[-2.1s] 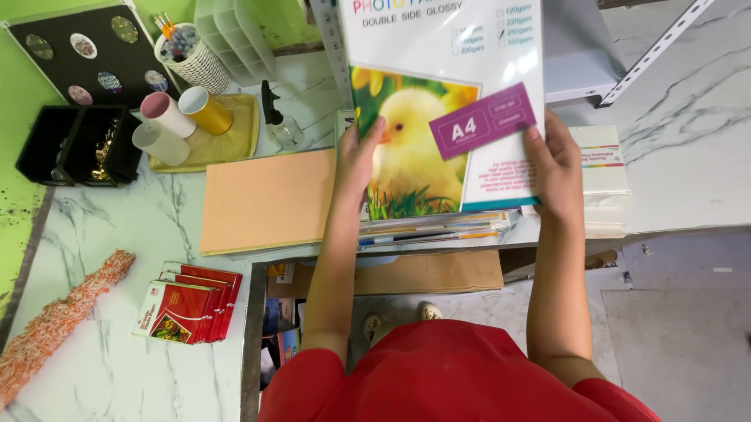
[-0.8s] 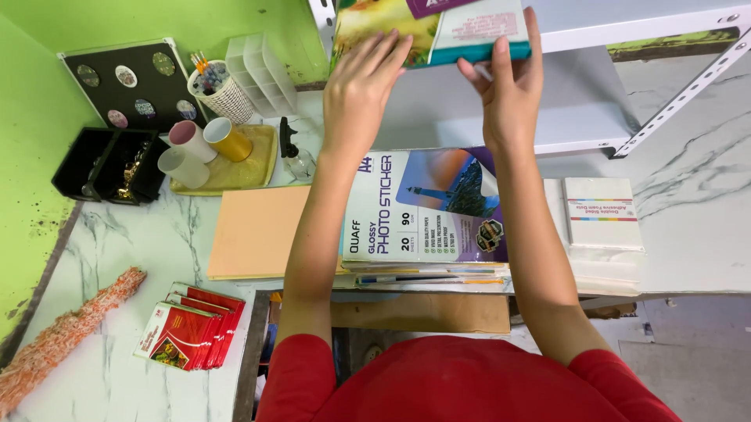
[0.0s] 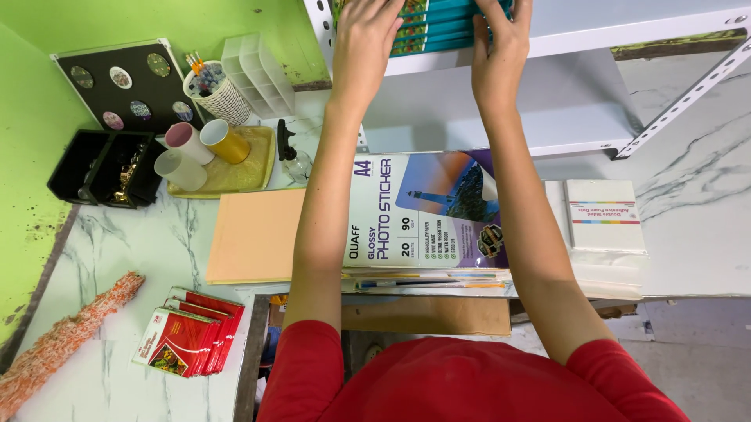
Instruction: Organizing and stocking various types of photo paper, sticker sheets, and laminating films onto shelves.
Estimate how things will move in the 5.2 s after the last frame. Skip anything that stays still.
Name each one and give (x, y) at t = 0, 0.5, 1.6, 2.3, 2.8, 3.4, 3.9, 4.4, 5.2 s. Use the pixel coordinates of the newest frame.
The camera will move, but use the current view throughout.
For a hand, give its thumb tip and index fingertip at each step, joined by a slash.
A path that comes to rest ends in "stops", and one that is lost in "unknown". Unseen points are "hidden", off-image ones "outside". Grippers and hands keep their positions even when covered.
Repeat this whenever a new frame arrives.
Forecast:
peach paper pack in clear wrap: (270, 236) (270, 236) (270, 236) (270, 236) (270, 236) (270, 236) (270, 236) (270, 236) (213, 208)
right hand: (480, 17)/outside (496, 4)/(510, 27) (505, 9)/(515, 30) (507, 8)/(515, 10) unknown

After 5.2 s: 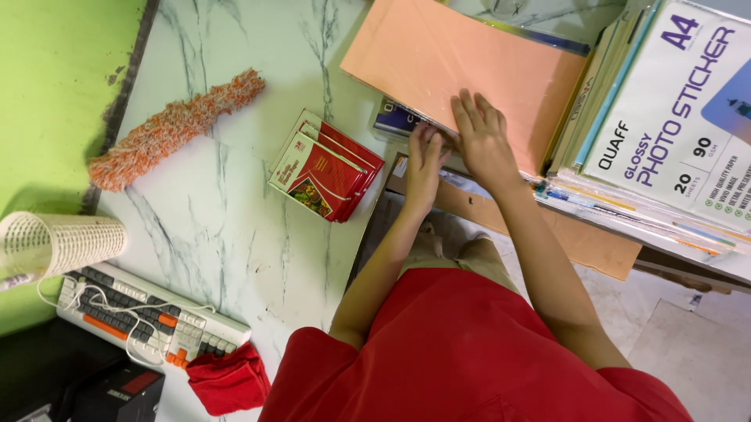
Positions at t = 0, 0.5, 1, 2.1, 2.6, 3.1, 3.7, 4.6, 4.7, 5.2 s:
peach paper pack in clear wrap: (464, 80) (412, 34) (480, 24) outside outside outside outside outside outside outside
left hand: (433, 134)/(430, 124) (388, 108)/(396, 128) (412, 123)/(412, 126) (641, 139)/(621, 117) outside/(692, 147) outside outside outside outside outside
right hand: (453, 135)/(457, 97) (483, 87)/(514, 35) (533, 70)/(536, 57) outside outside outside outside outside outside outside

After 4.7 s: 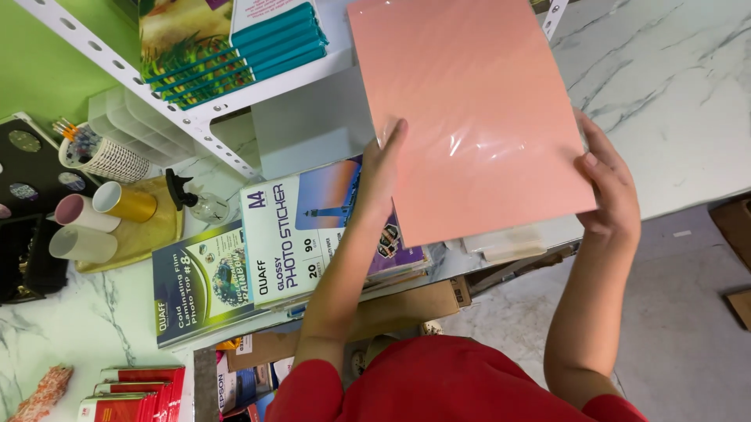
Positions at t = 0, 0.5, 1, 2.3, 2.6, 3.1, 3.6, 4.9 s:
peach paper pack in clear wrap: (472, 111) (487, 163) (490, 118) (466, 38) (468, 39) (471, 43) (459, 38) hidden
left hand: (403, 125)/(408, 119) (428, 183)/(439, 185) (434, 106)/(439, 115) (427, 81)/(425, 77) (431, 75)/(427, 72) (437, 79)/(426, 72) (439, 78)/(429, 77) (257, 309)/(239, 308)
right hand: (582, 159)/(573, 116) (578, 218)/(562, 179) (596, 124)/(556, 117) (528, 63)/(515, 72) (530, 60)/(519, 69) (521, 70)/(521, 76) (470, 96)/(470, 93) (265, 312)/(240, 290)

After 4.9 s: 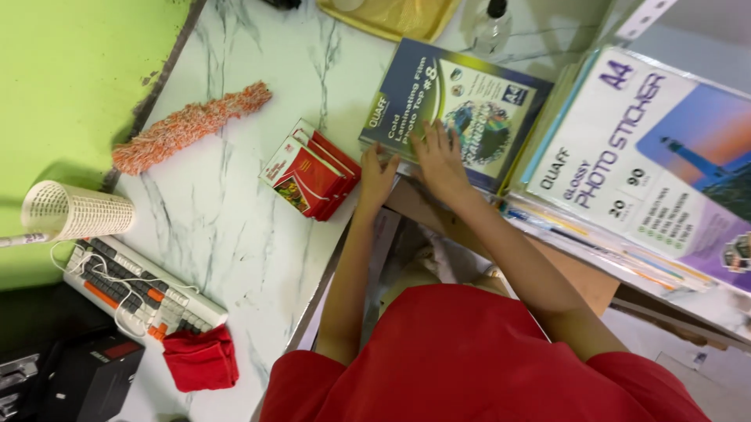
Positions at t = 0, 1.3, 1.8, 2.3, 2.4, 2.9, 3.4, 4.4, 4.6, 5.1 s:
holographic rainbow laminating film #8 packs: (458, 114) (446, 108) (444, 109) (439, 110) (441, 111) (442, 106) (436, 103) (445, 99) (420, 120) (395, 78)
left hand: (396, 156)/(378, 141) (404, 148)/(406, 139) (410, 144)/(411, 145) (406, 140)/(400, 139) (402, 144)/(403, 148) (398, 153)/(406, 156) (384, 147)/(386, 140) (387, 142)/(396, 134) (380, 127)/(386, 123) (348, 111)/(358, 108)
right hand: (415, 169)/(414, 132) (408, 141)/(409, 132) (408, 150)/(407, 134) (410, 154)/(407, 141) (412, 157)/(408, 142) (414, 149)/(412, 139) (406, 148)/(407, 134) (418, 133)/(419, 121) (394, 155)/(393, 140) (463, 76)/(478, 61)

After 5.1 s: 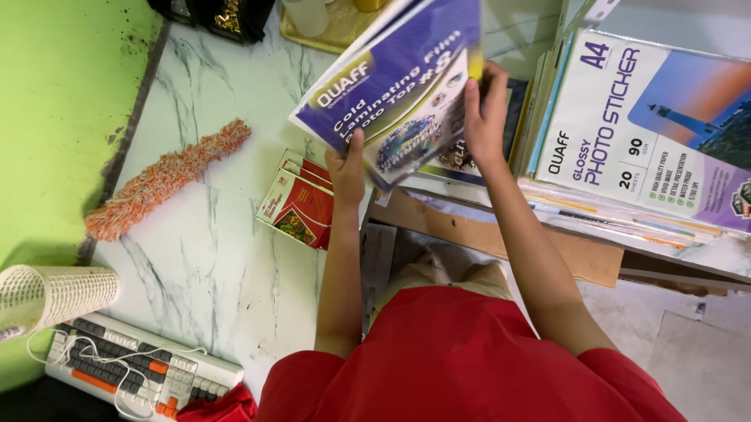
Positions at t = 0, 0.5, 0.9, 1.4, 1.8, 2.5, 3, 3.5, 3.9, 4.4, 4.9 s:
holographic rainbow laminating film #8 packs: (399, 94) (416, 97) (408, 98) (387, 86) (380, 72) (619, 99) (732, 107) (748, 106) (746, 78) outside outside
left hand: (356, 133)/(364, 129) (381, 140)/(377, 133) (378, 140)/(372, 134) (374, 144)/(363, 137) (379, 152)/(359, 138) (539, 146)/(539, 134) (660, 128)/(649, 121) (684, 115)/(663, 113) (675, 80)/(656, 83) outside outside
right hand: (467, 82)/(478, 65) (468, 105)/(474, 103) (467, 112)/(473, 114) (466, 129)/(468, 138) (498, 141)/(498, 137) (737, 160)/(726, 150) outside outside outside outside outside

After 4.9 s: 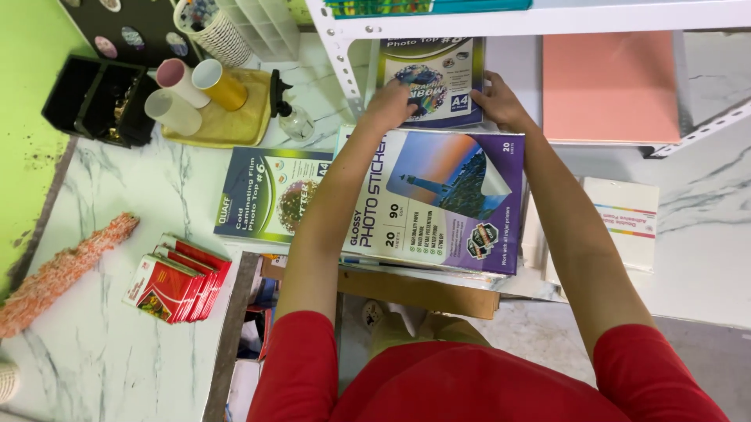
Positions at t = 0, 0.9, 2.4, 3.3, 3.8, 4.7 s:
holographic rainbow laminating film #8 packs: (431, 73) (395, 129) stops
glitter laminating film #6 packs: (279, 196) (279, 196) (328, 203) (327, 200) (318, 197) (292, 193)
left hand: (414, 106)/(402, 87) (370, 152)/(364, 145) (255, 261)/(265, 252) (264, 252)/(269, 246) (256, 242)/(243, 228) (163, 246)/(159, 227)
right hand: (473, 91)/(485, 74) (455, 126)/(461, 114) (271, 255)/(272, 241) (269, 254)/(270, 240) (272, 255)/(271, 232) (280, 216)/(284, 208)

